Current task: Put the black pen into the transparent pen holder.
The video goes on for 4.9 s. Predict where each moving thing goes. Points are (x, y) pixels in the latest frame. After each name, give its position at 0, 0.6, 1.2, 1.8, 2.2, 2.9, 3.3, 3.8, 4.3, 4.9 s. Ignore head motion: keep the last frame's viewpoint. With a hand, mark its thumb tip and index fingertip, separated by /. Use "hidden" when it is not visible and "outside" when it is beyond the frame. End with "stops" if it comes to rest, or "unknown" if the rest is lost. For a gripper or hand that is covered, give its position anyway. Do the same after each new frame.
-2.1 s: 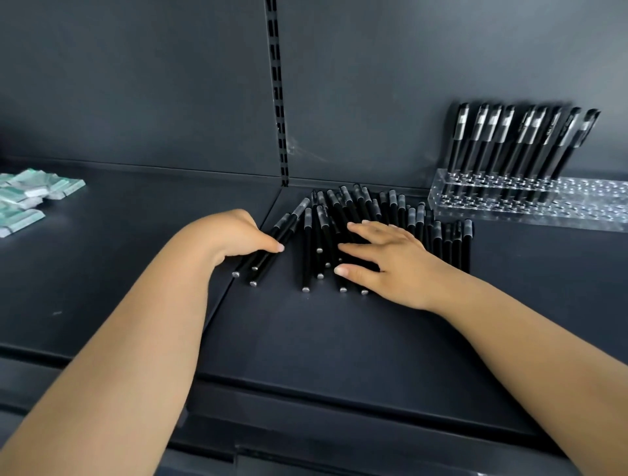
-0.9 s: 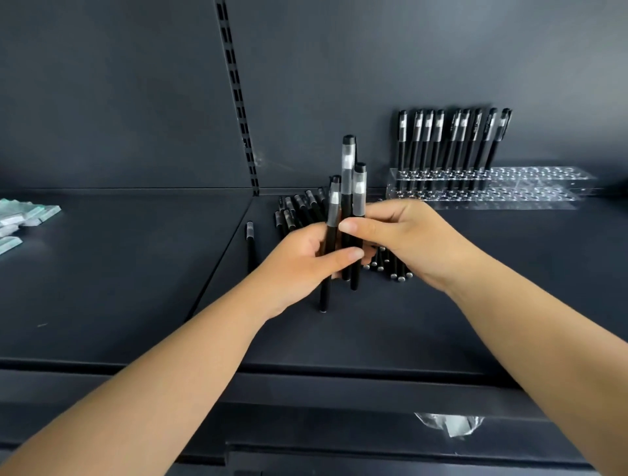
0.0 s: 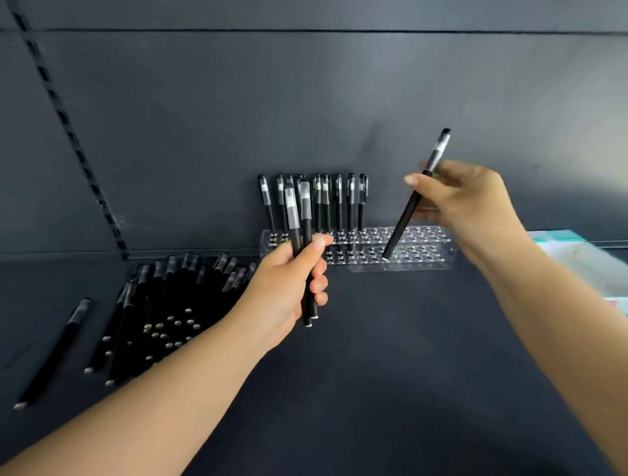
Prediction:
black gel pen: (417, 194) (404, 186) (371, 203) stops
black gel pen: (309, 250) (340, 242) (341, 225) (346, 224) (358, 211) (390, 200) (386, 204) stops
black gel pen: (298, 255) (334, 251) (335, 237) (339, 240) (343, 241) (341, 245) (341, 245) (345, 242) (414, 167) (405, 184)
left hand: (325, 237)/(335, 240) (346, 232)/(354, 226) (351, 227)/(361, 226) (355, 230)/(362, 224) (361, 228)/(367, 222) (355, 228)/(364, 222) (354, 229)/(365, 222) (361, 227)/(369, 231) (380, 230)/(365, 222) (399, 250)/(369, 220)
right hand: (403, 174)/(405, 174) (403, 175)/(413, 167) (365, 209)/(372, 221) (340, 210)/(354, 222) (355, 198)/(356, 198) (386, 187)/(390, 194) (379, 196)/(387, 203) (337, 211)/(333, 210) (405, 139)/(412, 131) (405, 153)/(409, 151)

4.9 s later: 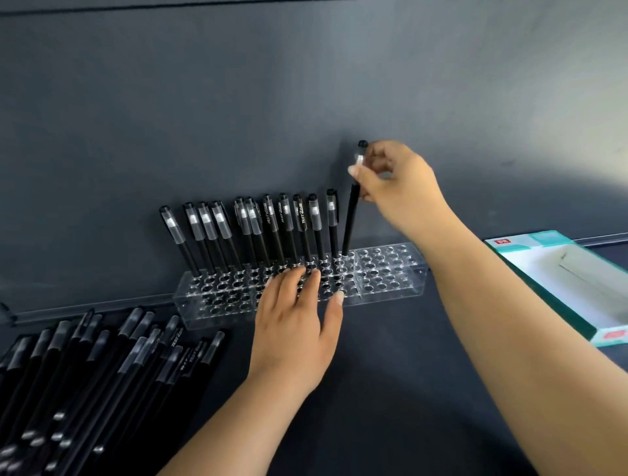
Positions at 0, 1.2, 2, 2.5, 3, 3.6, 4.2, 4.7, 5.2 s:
black gel pen: (354, 198) (346, 221) stops
black gel pen: hidden hidden hidden outside outside hidden outside (461, 202) (388, 196)
black gel pen: hidden hidden hidden outside outside outside (146, 392) (318, 260) (301, 252)
black gel pen: hidden hidden hidden outside outside outside (99, 430) (316, 269) (295, 261)
left hand: (342, 301)/(314, 248) outside/(19, 376) outside outside outside outside outside/(187, 459) (340, 268)/(355, 264) (319, 259)/(317, 236)
right hand: (348, 161)/(353, 158) (127, 353)/(145, 342) outside outside outside outside (142, 314)/(111, 378) (414, 197)/(418, 185) (374, 195)/(384, 168)

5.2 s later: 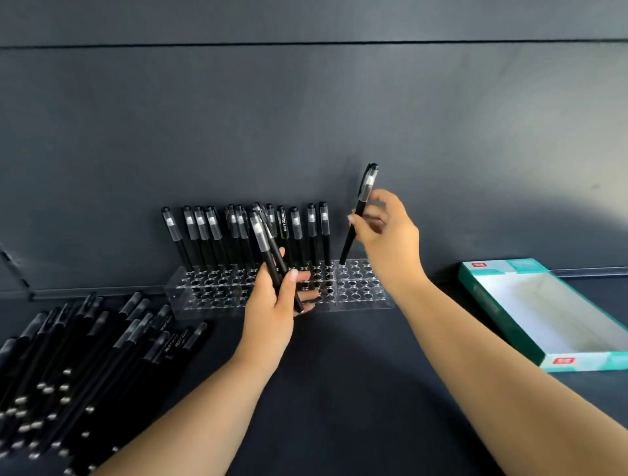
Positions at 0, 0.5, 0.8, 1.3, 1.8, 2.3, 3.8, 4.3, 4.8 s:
black gel pen: (358, 214) (340, 231) stops
black gel pen: (279, 257) (275, 251) (270, 247) (310, 251) (368, 206) (354, 232) stops
black gel pen: (272, 265) (270, 258) (265, 258) (295, 265) (294, 262) (294, 262) (383, 207) (365, 232) (362, 232)
left hand: (294, 265)/(293, 244) (290, 259)/(288, 241) (285, 258)/(285, 236) (315, 277)/(319, 283) (307, 270)/(316, 258) (307, 269)/(308, 247) (323, 271)/(327, 270) (319, 275)/(322, 279) (319, 276)/(320, 263)
right hand: (351, 212)/(363, 188) (336, 242)/(342, 244) (339, 246)/(347, 256) (304, 249)/(300, 247) (362, 191)/(358, 191) (348, 228)/(350, 225) (372, 195)/(383, 195) (356, 230)/(366, 233) (369, 229)/(367, 229)

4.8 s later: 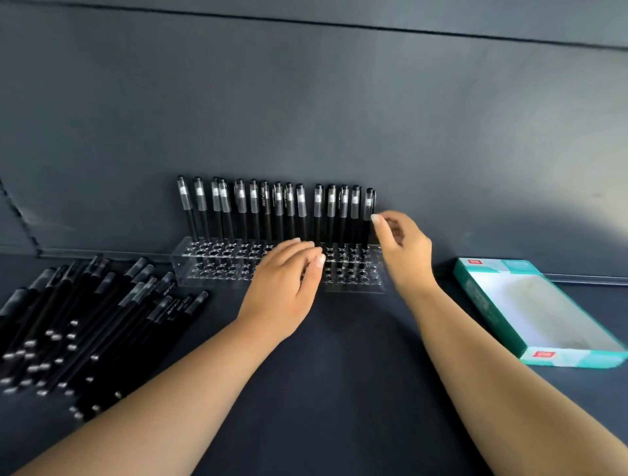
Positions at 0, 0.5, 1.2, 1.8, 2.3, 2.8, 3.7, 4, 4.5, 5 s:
black gel pen: hidden hidden hidden (13, 327) outside (38, 269) (124, 320) (277, 293) (421, 193) (387, 216)
black gel pen: hidden hidden hidden outside outside outside (13, 343) (138, 299) (317, 245) (320, 244)
black gel pen: hidden hidden hidden outside outside outside outside (133, 301) (310, 254) (309, 257)
left hand: (322, 253)/(323, 245) outside/(29, 262) (24, 323)/(1, 305) outside outside outside (39, 367)/(46, 377) (160, 309)/(166, 326) (327, 249)/(337, 249) (324, 251)/(333, 242)
right hand: (373, 216)/(371, 216) (110, 288)/(135, 287) outside/(32, 306) outside/(29, 309) outside/(31, 309) outside (46, 334)/(15, 348) (235, 287)/(245, 266) (415, 191)/(418, 187) (382, 217)/(379, 214)

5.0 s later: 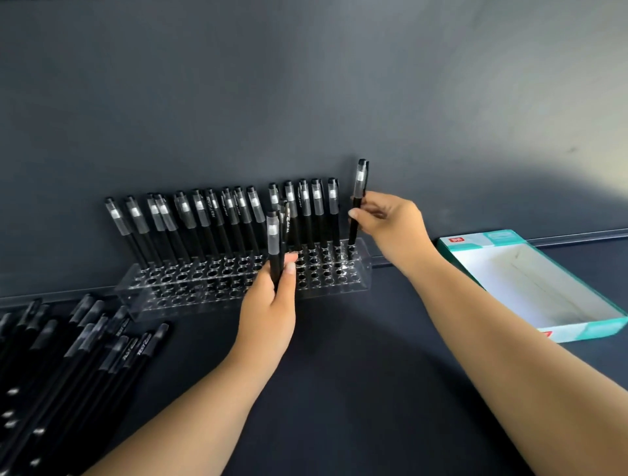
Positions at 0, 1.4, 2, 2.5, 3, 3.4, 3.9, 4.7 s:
black gel pen: (357, 204) (335, 211) stops
black gel pen: (285, 250) (86, 188) (123, 224) (126, 239) (122, 238) stops
black gel pen: (275, 267) (2, 275) (60, 283) (60, 286) (3, 278) (115, 197) (136, 239) (133, 236)
left hand: (290, 258)/(300, 244) (27, 274)/(19, 299) (79, 287)/(71, 304) (71, 288)/(74, 303) (12, 278)/(63, 284) (41, 323)/(130, 268) (41, 321)/(131, 271) outside
right hand: (350, 208)/(347, 204) (78, 172)/(84, 142) (121, 214)/(125, 217) (118, 244)/(132, 232) outside (101, 153)/(125, 151) (127, 217)/(147, 227) outside

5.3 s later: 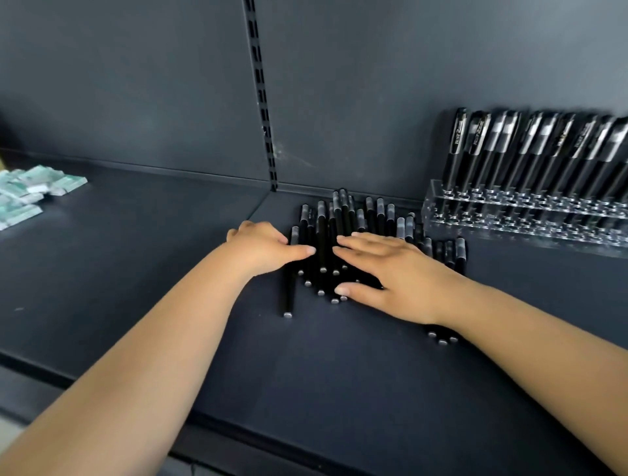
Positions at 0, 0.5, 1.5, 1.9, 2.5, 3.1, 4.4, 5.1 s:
black gel pen: hidden (287, 256) (405, 220) (425, 241) (388, 253) (480, 239) (520, 134) (508, 140)
pair of black gel pens: (292, 265) (271, 263) (354, 231) (369, 243) (339, 265) (363, 233) (445, 176) (463, 147)
left hand: (314, 246)/(287, 239) (288, 257)/(265, 250) (380, 248)/(389, 239) (390, 269)/(405, 239) (356, 298)/(365, 291) (373, 236)/(395, 244) (455, 186)/(434, 204) (480, 147)/(499, 148)
right hand: (334, 286)/(325, 237) (335, 282)/(324, 239) (370, 203)/(343, 211) (371, 228)/(350, 227) (349, 244)/(326, 257) (445, 193)/(443, 233) (505, 140)/(506, 162) (518, 101)/(507, 138)

